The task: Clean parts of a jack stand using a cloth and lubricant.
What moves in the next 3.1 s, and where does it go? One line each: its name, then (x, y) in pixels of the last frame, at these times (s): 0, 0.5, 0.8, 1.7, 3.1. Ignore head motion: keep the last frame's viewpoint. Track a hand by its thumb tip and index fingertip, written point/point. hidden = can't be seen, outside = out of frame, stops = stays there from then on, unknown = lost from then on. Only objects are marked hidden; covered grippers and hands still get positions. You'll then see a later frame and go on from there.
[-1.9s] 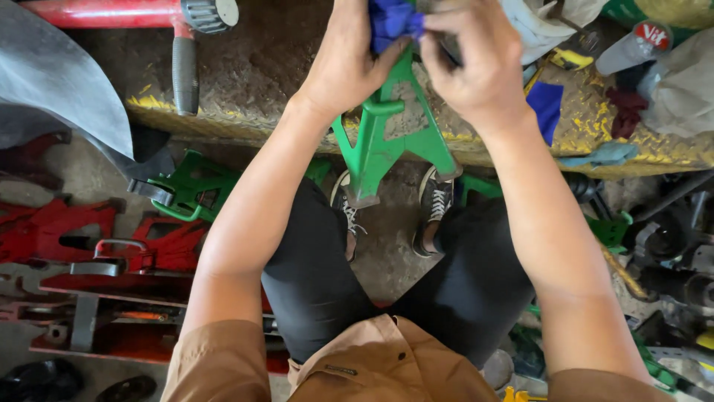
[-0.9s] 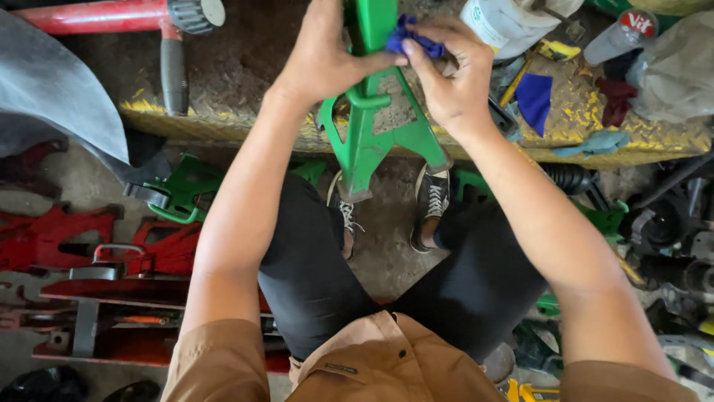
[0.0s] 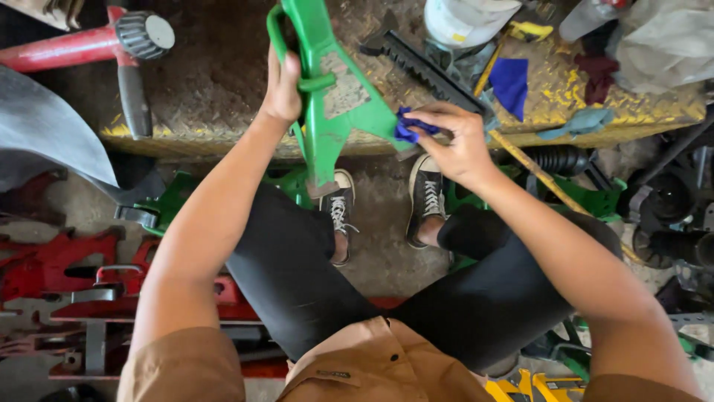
green jack stand base: (332, 89) (340, 104) (349, 85) (395, 61) (348, 78)
crumpled blue cloth: (411, 126) (399, 134) (411, 89) (439, 39) (303, 149)
left hand: (296, 65)/(303, 10) (349, 120)/(322, 32) (371, 73)/(347, 37) (368, 15)/outside (322, 21)/(314, 32)
right hand: (418, 133)/(410, 114) (399, 139)/(393, 122) (410, 101)/(409, 85) (405, 85)/(424, 17) (327, 154)/(301, 140)

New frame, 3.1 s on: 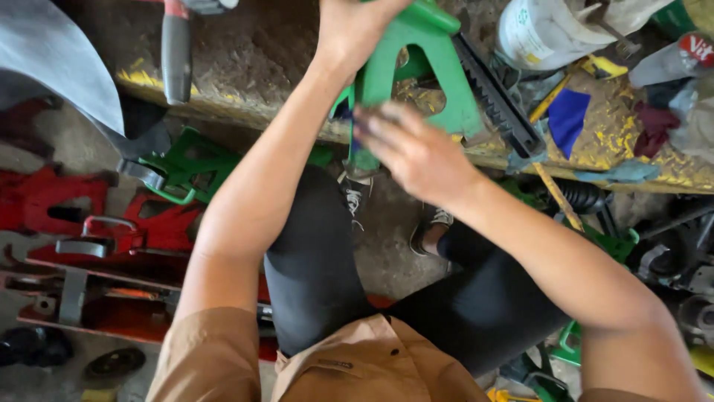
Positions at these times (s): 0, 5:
crumpled blue cloth: (358, 128) (471, 69)
left hand: outside/(388, 2) outside/(420, 2)
right hand: (381, 139)/(359, 119) (462, 27)/(467, 56)

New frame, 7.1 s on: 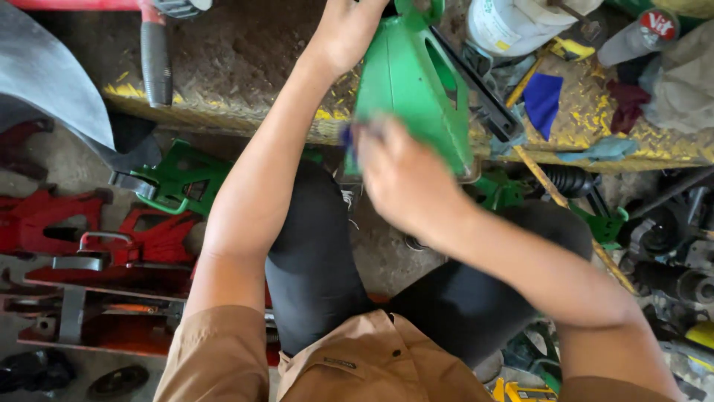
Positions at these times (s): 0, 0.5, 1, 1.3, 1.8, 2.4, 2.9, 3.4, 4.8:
green jack stand base: (407, 73) (394, 78) (396, 68) (398, 61) (412, 102) (414, 104) (429, 96) (430, 103) (407, 72)
crumpled blue cloth: (350, 135) (395, 50) (467, 139) (427, 88) (412, 82) (423, 44) (440, 62) outside (565, 16)
left hand: outside outside/(372, 0) unknown
right hand: (374, 157)/(363, 127) (411, 73)/(408, 60) (475, 154)/(471, 136) (429, 110)/(436, 92) (416, 89)/(412, 72) (429, 71)/(429, 24) (461, 65)/(456, 37) (450, 28)/outside (572, 17)/outside

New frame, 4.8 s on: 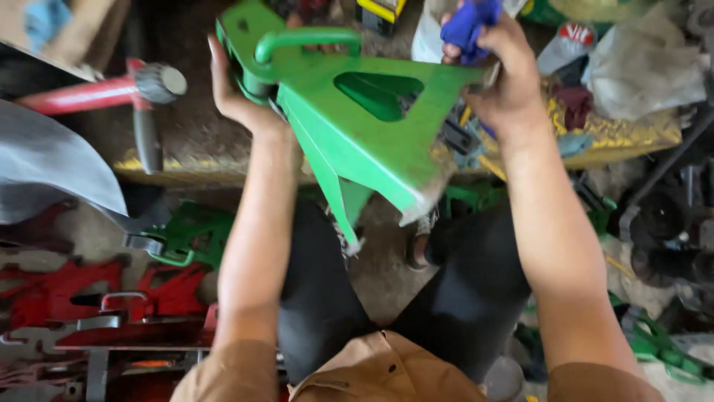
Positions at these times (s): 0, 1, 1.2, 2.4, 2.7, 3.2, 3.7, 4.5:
green jack stand base: (346, 100) (364, 95) (332, 89) (275, 151) (274, 147) (289, 147) (284, 143) (289, 122)
crumpled blue cloth: (470, 28) (335, 178) hidden hidden (338, 144) hidden hidden (381, 138)
left hand: (208, 44)/(265, 17) (244, 79)/(287, 52) (230, 81)/(288, 55) (164, 129)/(186, 80) (160, 127)/(190, 67) (188, 117)/(235, 59) (181, 114)/(224, 48) (187, 110)/(225, 49)
right hand: (476, 28)/(463, 10) (347, 193)/(319, 173) (337, 176)/(317, 159) (388, 169)/(386, 167) (361, 164)/(357, 155) (279, 166)/(267, 128) (302, 209)/(283, 193) (391, 155)/(378, 131)

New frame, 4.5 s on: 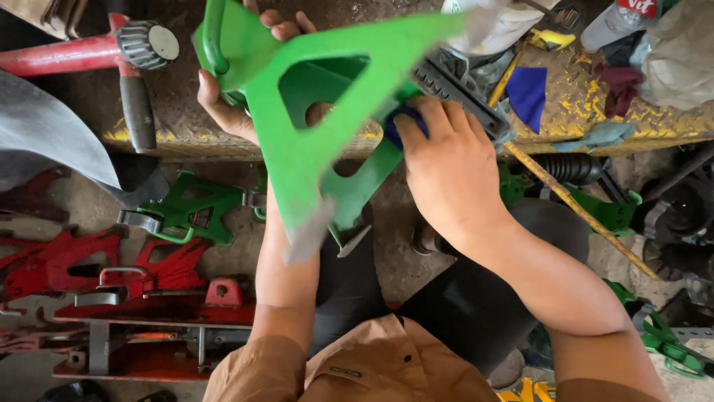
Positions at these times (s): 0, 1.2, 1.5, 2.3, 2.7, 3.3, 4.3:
green jack stand base: (307, 100) (333, 83) (331, 94) (311, 153) (312, 154) (319, 152) (303, 158)
crumpled blue cloth: (404, 125) hidden hidden hidden hidden (309, 194) (267, 208)
left hand: (199, 80)/(244, 15) (224, 66)/(269, 11) (227, 70)/(275, 6) (204, 99)/outside (205, 101)/outside (210, 98)/outside (214, 104)/outside
right hand: (413, 145)/(401, 117) (310, 136)/(294, 98) (318, 145)/(300, 112) (273, 156)/(271, 133) (281, 168)/(268, 137) (297, 214)/(291, 185) (258, 241)/(256, 212)

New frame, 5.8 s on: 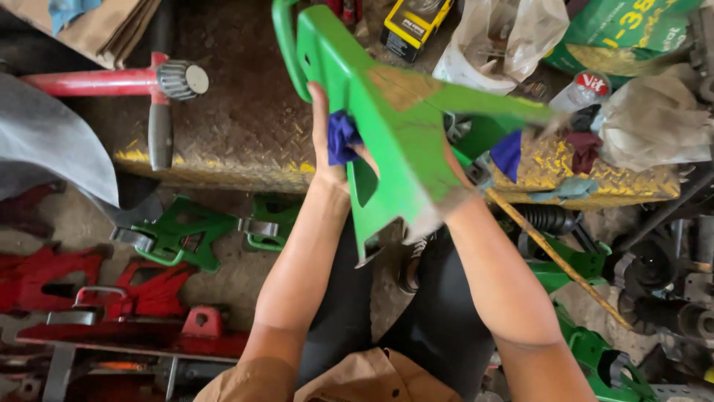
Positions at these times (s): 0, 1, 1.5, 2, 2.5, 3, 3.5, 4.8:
green jack stand base: (390, 117) (323, 116) (344, 101) (355, 101) (377, 124) (309, 111) (308, 127) (340, 130)
crumpled blue cloth: (343, 137) (329, 158) hidden hidden hidden (330, 203) (317, 151) hidden
left hand: (313, 87)/(367, 83) (268, 118)/(331, 87) (281, 82)/(348, 70) (294, 92)/(349, 60) (322, 122)/(369, 80) (263, 123)/(321, 56) (261, 114)/(314, 67) (288, 105)/(364, 80)
right hand: (355, 139)/(368, 87) (331, 180)/(326, 164) (333, 128)/(327, 104) (351, 146)/(347, 120) (359, 164)/(354, 138) (348, 212)/(338, 200) (334, 177)/(323, 160) (338, 152)/(335, 130)

